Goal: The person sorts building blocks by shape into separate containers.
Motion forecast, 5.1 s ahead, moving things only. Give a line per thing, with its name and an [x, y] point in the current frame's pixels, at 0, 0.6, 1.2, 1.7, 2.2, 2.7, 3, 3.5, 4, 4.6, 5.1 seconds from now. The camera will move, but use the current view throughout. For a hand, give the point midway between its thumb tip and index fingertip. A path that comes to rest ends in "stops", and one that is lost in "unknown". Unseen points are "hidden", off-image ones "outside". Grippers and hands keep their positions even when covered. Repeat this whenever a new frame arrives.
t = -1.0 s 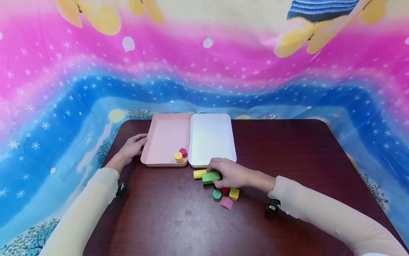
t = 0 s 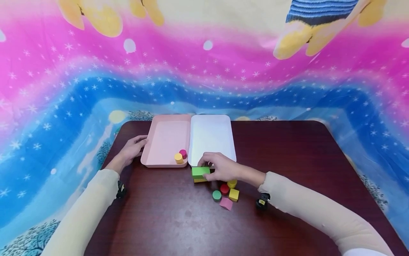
green rectangular block: [201, 172] [199, 168] [198, 163] [198, 162] [196, 157] [191, 154] [189, 151] [185, 147] [180, 144] [176, 140] [175, 139]
long yellow cylinder: [202, 178] [203, 185] [204, 191] stops
right hand: [203, 173] [201, 169] [199, 164] [200, 162] [198, 157] [193, 154] [191, 151] [187, 148] [182, 144] [178, 139] [178, 139]

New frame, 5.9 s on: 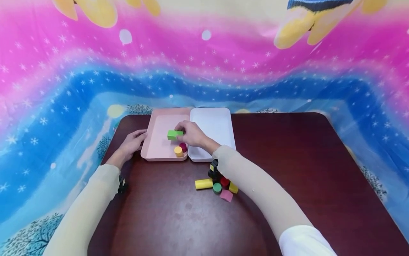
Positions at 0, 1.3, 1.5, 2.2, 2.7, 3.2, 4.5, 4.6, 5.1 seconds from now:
right hand: [177, 135] [177, 139] [178, 139] [178, 138] [180, 138] [184, 140] [207, 153] [208, 154] [211, 156]

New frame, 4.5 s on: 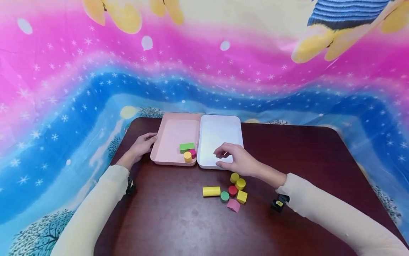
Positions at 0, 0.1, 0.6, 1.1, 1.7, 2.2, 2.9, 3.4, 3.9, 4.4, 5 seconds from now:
right hand: [217, 161] [218, 162] [221, 164] [222, 172] [224, 182] [226, 189] [224, 195] [225, 198] stops

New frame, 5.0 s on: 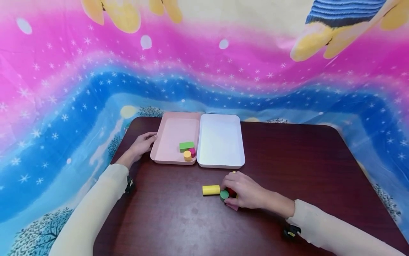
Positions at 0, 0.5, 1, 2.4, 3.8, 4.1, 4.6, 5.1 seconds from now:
short green cylinder: [224, 195] [224, 195] [224, 191] [224, 167] [211, 154] [211, 153] [207, 145] [202, 138]
right hand: [225, 198] [225, 198] [225, 195] [225, 170] [212, 156] [211, 155] [207, 146] [202, 139]

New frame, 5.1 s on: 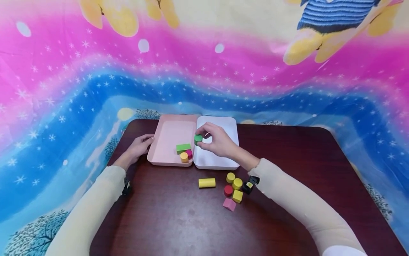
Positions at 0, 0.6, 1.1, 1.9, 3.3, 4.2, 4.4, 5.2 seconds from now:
short green cylinder: [198, 139] [196, 130] [193, 129] [188, 133] [183, 139] stops
right hand: [198, 140] [196, 131] [193, 129] [188, 133] [183, 138] [185, 137] [187, 136] [193, 141]

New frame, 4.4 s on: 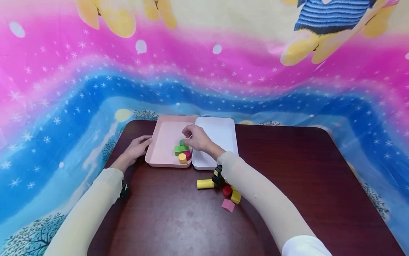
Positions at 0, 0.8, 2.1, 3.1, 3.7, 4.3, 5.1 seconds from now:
right hand: [185, 137] [191, 142] [214, 154] [218, 164] [216, 167] [211, 172] [205, 178]

